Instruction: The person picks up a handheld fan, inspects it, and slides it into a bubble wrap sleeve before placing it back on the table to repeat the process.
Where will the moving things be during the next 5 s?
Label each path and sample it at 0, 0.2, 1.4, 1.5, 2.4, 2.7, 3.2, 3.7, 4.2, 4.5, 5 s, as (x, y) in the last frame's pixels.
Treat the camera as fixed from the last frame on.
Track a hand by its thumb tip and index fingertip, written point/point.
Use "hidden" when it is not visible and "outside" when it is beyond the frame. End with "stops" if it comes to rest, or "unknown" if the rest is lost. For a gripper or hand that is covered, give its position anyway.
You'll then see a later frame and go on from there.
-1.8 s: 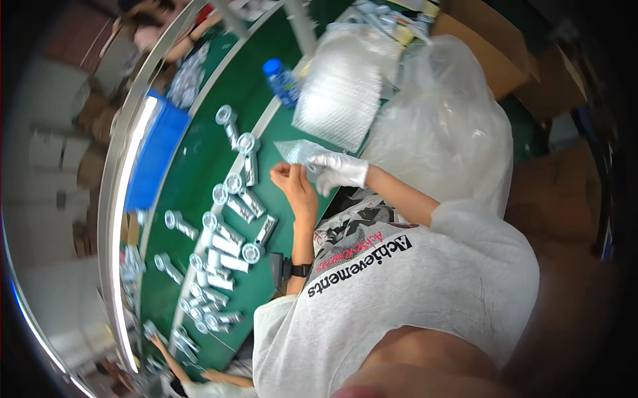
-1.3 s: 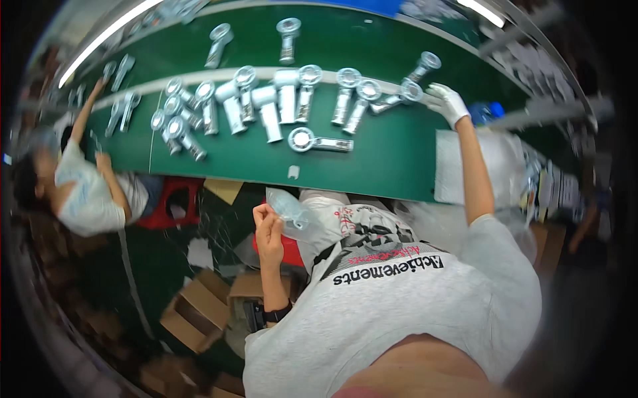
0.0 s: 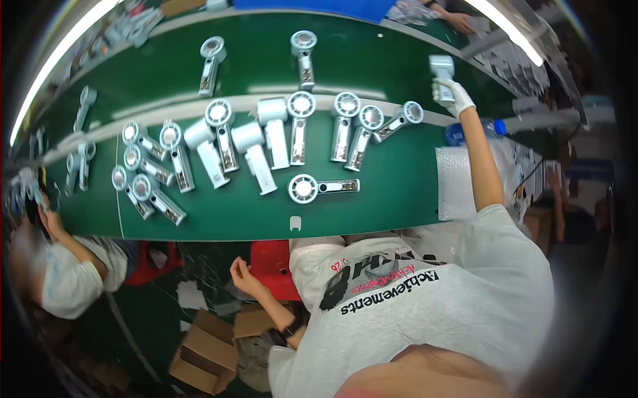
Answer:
light blue handheld fan: (443, 78) (399, 73) (225, 252) (210, 237) (217, 199) stops
light blue handheld fan: (304, 55) (304, 55) (220, 219) (205, 209) (211, 176) stops
light blue handheld fan: (210, 63) (210, 63) (210, 63) (210, 63) (291, 40) (468, 45) (551, 178) (553, 185) (551, 176) (548, 178) (527, 176)
left hand: (243, 259)/(242, 255) (297, 327)/(303, 301) unknown
right hand: (435, 79)/(435, 79) (383, 83)/(382, 83) (248, 254)/(242, 236) (232, 237)/(230, 223) (284, 71)/(297, 59) (348, 129)/(359, 86) (454, 153)/(439, 135) (470, 150)/(459, 130) (461, 153)/(454, 137) (464, 154)/(457, 139) (447, 177)/(438, 140)

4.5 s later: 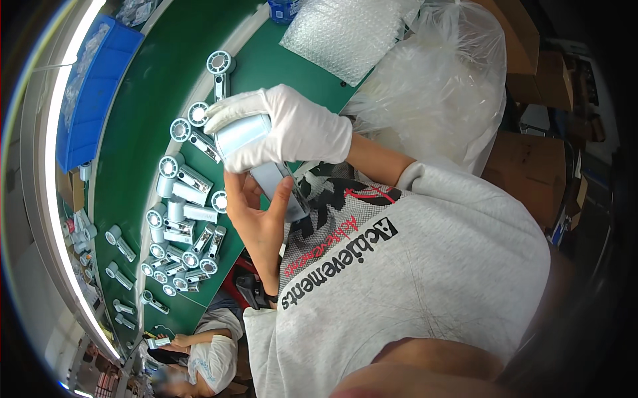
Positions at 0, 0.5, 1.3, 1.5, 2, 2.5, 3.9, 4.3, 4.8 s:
light blue handheld fan: (259, 161) (213, 227) (157, 166) (185, 136) outside (422, 37) (139, 40) stops
bubble wrap sleeve: hidden hidden hidden hidden (320, 39) (308, 48) (131, 38) stops
light blue handheld fan: (220, 74) (220, 74) (220, 74) (220, 74) (220, 74) (220, 74) (190, 82) (172, 119) (161, 188)
left hand: (291, 177)/(237, 147) (204, 194)/(220, 153) (152, 135)/(164, 111) (165, 121)/(187, 81) (338, 84)/(319, 62) (336, 82)/(334, 73) (185, 151)/(176, 149) (249, 118)/(236, 106) (264, 164)/(235, 144)
right hand: (236, 132)/(215, 131) (235, 197)/(201, 169) (238, 176)/(217, 131) (263, 157)/(243, 128) (271, 54)/(245, 66) (392, 80)/(378, 79) (207, 86)/(206, 66) (209, 113)/(195, 92) (211, 138)/(192, 128)

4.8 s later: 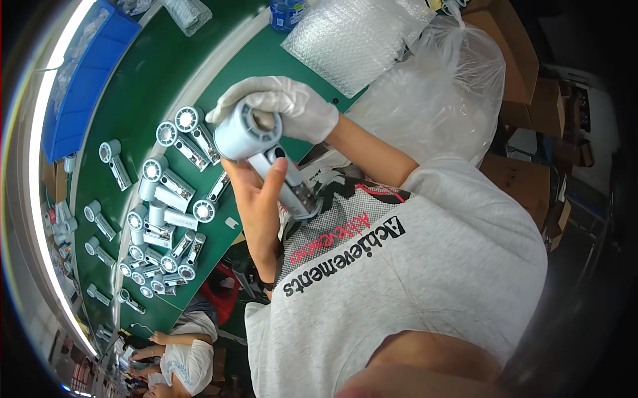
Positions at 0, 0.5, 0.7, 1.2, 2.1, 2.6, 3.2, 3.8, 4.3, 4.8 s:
light blue handheld fan: (264, 157) (312, 188) (310, 175) (256, 140) (363, 59) (397, 49) (390, 89) (331, 99) (351, 99) (332, 78)
bubble wrap sleeve: hidden hidden hidden hidden (330, 49) (294, 63) (265, 69) (257, 82) (254, 85) (282, 57)
left hand: (285, 160)/(253, 137) (266, 189)/(217, 153) (219, 165)/(248, 123) (192, 151)/(197, 116) (349, 89)/(347, 74) (319, 96)/(312, 84) (302, 92)/(299, 86) (286, 84)/(283, 86) (297, 92)/(295, 95) (296, 105)/(294, 104)
right hand: (239, 125)/(217, 112) (267, 159)/(243, 128) (271, 162)/(241, 151) (281, 168)/(264, 135) (313, 74)/(281, 93) (369, 52)/(340, 56) (377, 121)/(360, 98) (329, 130)/(331, 99) (345, 128)/(348, 98) (323, 90)/(308, 93)

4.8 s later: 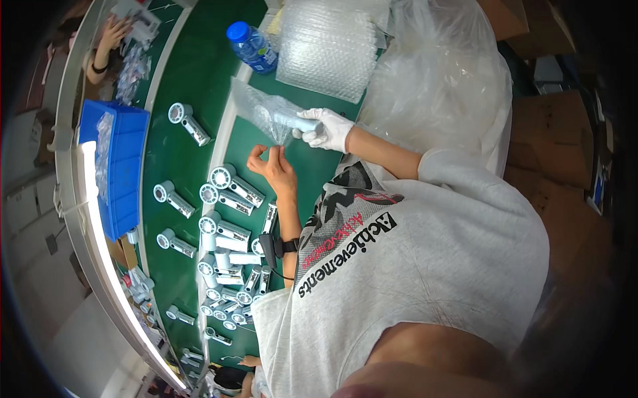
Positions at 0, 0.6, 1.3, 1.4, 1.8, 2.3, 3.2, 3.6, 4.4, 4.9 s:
light blue handheld fan: (289, 119) (181, 69) (181, 69) hidden hidden hidden hidden hidden hidden hidden
bubble wrap sleeve: (261, 108) (181, 66) (181, 66) hidden hidden hidden hidden hidden hidden hidden
light blue handheld fan: (187, 122) (182, 111) (244, 229) (250, 230) (251, 237) (247, 223) (248, 219) (230, 204) (263, 160) (291, 122)
bubble wrap sleeve: hidden hidden hidden hidden hidden hidden hidden hidden (312, 75) (296, 86)
left hand: (283, 145)/(281, 145) (280, 187)/(275, 183) (232, 203)/(274, 187) (238, 203)/(283, 188) (231, 202)/(278, 188) (276, 193)/(246, 176) (223, 186)/(240, 159) (212, 174)/(224, 147) (329, 103)/(321, 91) (316, 110)/(305, 105)
right hand: (299, 124)/(291, 129) (202, 112)/(203, 97) (232, 194)/(227, 188) (240, 199)/(230, 191) (233, 196)/(219, 182) (244, 192)/(230, 174) (242, 198)/(219, 182) (274, 229)/(250, 221) (277, 177)/(262, 166) (302, 129)/(271, 128)

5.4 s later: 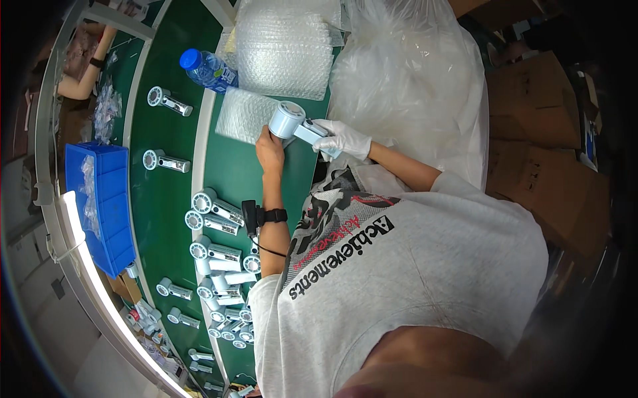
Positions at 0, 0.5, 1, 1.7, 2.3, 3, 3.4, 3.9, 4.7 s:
light blue handheld fan: (300, 127) (277, 127) (131, 200) (141, 237) (141, 237) hidden hidden hidden hidden
bubble wrap sleeve: (246, 116) (246, 122) (130, 198) (141, 235) (141, 235) hidden hidden hidden hidden
light blue handheld fan: (168, 100) (168, 100) (168, 100) (192, 70) (242, 205) (206, 214) stops
light blue handheld fan: (164, 161) (164, 161) (164, 161) (177, 135) (238, 353) hidden hidden hidden hidden
light blue handheld fan: (173, 290) (173, 290) (173, 290) (173, 290) (173, 290) (170, 251) (163, 249) (208, 248) (214, 235)
left hand: (274, 134)/(272, 132) (270, 142)/(270, 143) (96, 184)/(96, 187) (210, 135)/(204, 133) (253, 341)/(244, 355) (185, 231)/(178, 250) (183, 229)/(177, 228) (245, 228)/(233, 199) (257, 221)/(236, 199)
right hand: (315, 144)/(309, 135) (292, 132)/(283, 131) (197, 187)/(177, 184) (202, 81)/(206, 73) (272, 191)/(275, 182) (295, 196)/(284, 179) (291, 194)/(279, 180) (201, 217)/(199, 214) (212, 210)/(188, 198)

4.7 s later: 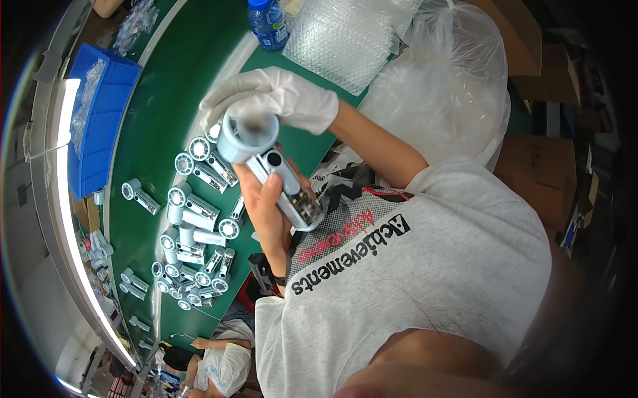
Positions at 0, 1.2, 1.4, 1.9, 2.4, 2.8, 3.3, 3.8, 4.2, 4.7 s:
light blue handheld fan: (267, 164) (204, 209) (217, 185) (249, 132) (321, 72) (305, 110) (266, 92) (191, 49) (191, 49) hidden
bubble wrap sleeve: hidden hidden hidden (307, 70) (266, 78) (250, 122) (256, 87) (188, 48) (188, 48) hidden
light blue handheld fan: (140, 195) (140, 195) (140, 195) (140, 195) (140, 195) (140, 195) (140, 195) (168, 89) (224, 173) (230, 180)
left hand: (285, 176)/(258, 143) (194, 202)/(207, 165) (191, 193)/(199, 160) (295, 86)/(296, 77) (291, 102)/(285, 103) (280, 115)/(281, 119) (276, 124)/(275, 125) (271, 182)/(267, 177) (199, 195)/(209, 161) (201, 190)/(234, 157)
right hand: (235, 140)/(207, 117) (279, 228)/(255, 226) (264, 203)/(244, 180) (253, 127)/(245, 135) (340, 85)/(324, 87) (317, 138)/(314, 112) (277, 88)/(270, 92) (183, 110)/(187, 92) (218, 160)/(214, 131) (194, 169)/(186, 166)

